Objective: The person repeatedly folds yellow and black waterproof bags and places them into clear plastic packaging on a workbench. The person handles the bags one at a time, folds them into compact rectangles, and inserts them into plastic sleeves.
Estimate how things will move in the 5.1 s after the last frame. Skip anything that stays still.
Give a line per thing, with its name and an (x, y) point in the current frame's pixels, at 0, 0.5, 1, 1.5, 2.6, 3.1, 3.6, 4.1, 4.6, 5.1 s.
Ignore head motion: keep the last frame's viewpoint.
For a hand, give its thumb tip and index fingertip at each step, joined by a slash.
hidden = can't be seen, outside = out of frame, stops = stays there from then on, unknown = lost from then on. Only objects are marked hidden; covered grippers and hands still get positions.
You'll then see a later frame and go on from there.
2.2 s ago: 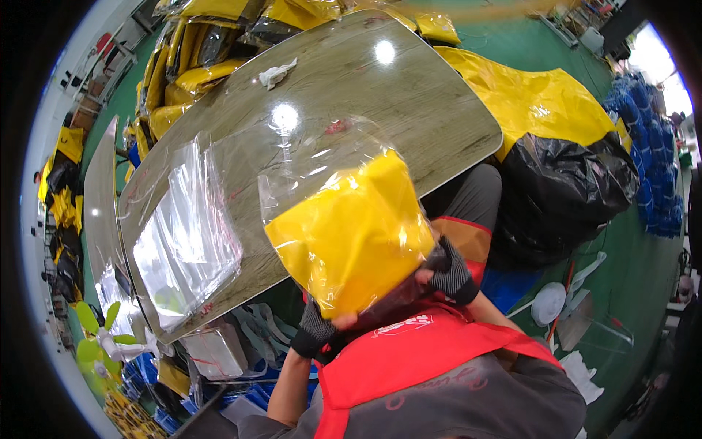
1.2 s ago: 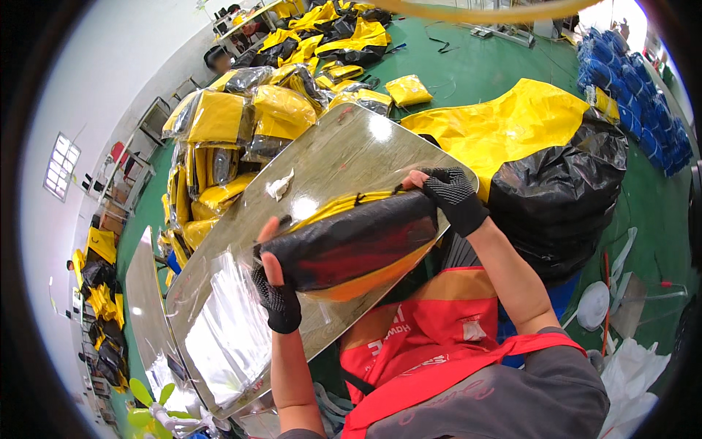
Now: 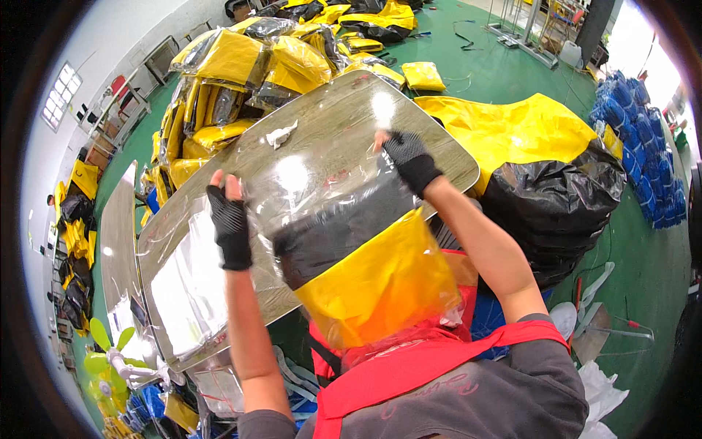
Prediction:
yellow and black waterproof bag: (367, 269) (381, 286) (393, 295) (391, 288) (392, 279) (378, 283) (384, 280) (299, 204) (300, 58) (300, 58)
clear plastic sleeve: (353, 244) (372, 259) (379, 267) (385, 270) (385, 264) (372, 264) (382, 276) (298, 199) (300, 58) (300, 58)
yellow and black waterproof bag: (526, 154) (526, 154) (526, 154) (526, 154) (526, 154) (526, 154) (526, 154) (526, 154) (526, 158) (494, 156)
thin adhesive backing strip: hidden hidden hidden (303, 197) (293, 176) (404, 126) stops
left hand: (233, 177)/(237, 171) (386, 216)/(372, 216) (362, 241)/(346, 217) (290, 206)/(300, 206) (286, 197)/(303, 199) (270, 199)/(287, 199) (282, 246)/(295, 231) (240, 180)/(246, 175) (524, 257)/(523, 262) (292, 154)/(327, 171)
right hand: (376, 135)/(375, 148) (367, 158)/(374, 169) (368, 243)/(370, 213) (317, 202)/(318, 195) (298, 167)/(305, 162) (385, 149)/(380, 156) (436, 215)/(439, 201) (454, 169)/(455, 157) (458, 175)/(459, 166) (448, 235)/(425, 212)

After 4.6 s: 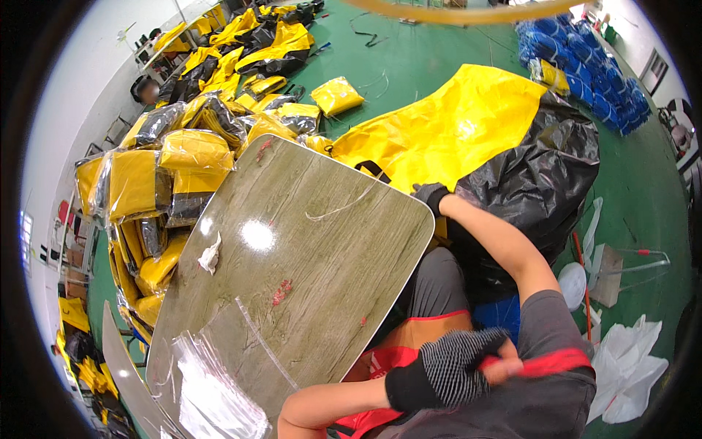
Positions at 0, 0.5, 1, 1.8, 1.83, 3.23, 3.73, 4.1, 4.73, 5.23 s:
yellow and black waterproof bag: (488, 154) (455, 208) (434, 262) (286, 294) (293, 290) (318, 342) (313, 328) (322, 330) (318, 339) (294, 343)
left hand: (512, 366)/(515, 353) (229, 287)/(274, 282) (299, 232)/(289, 231) (194, 361)/(186, 362) (199, 353)/(188, 355) (189, 412)/(172, 402) (305, 378)/(275, 353) (342, 342)/(309, 306) (380, 332)/(383, 303) (273, 416)/(264, 392)
right hand: (419, 202)/(416, 189) (426, 312)/(392, 301) (373, 420)/(346, 418) (414, 175)/(425, 164) (423, 178)/(432, 163) (439, 312)/(411, 301) (337, 294)/(320, 268) (363, 236)/(348, 200) (398, 346)/(396, 339) (347, 250)/(353, 240)

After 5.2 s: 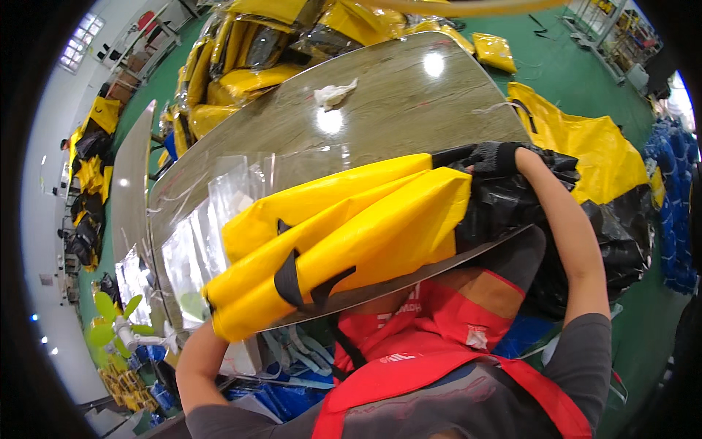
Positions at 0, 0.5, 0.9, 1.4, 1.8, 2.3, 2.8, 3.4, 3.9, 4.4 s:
yellow and black waterproof bag: (378, 230) (384, 228) (399, 215) (405, 207) (402, 217) (352, 232) (352, 239) (403, 223) (412, 211) (423, 218)
left hand: (296, 301)/(306, 268) (237, 258)/(244, 262) (392, 221)/(384, 179) (474, 198)/(458, 156) (482, 204)/(467, 166) (274, 245)/(246, 232) (257, 244)/(245, 238) (418, 186)/(394, 161) (451, 190)/(448, 157) (426, 178)/(437, 149)
right hand: (467, 174)/(471, 171) (466, 173)/(485, 166) (462, 175)/(484, 169) (510, 177)/(518, 154) (519, 205)/(517, 191) (388, 257)/(392, 203) (364, 249)/(363, 203) (375, 241)/(368, 227) (420, 267)/(416, 253) (450, 273)/(449, 225)

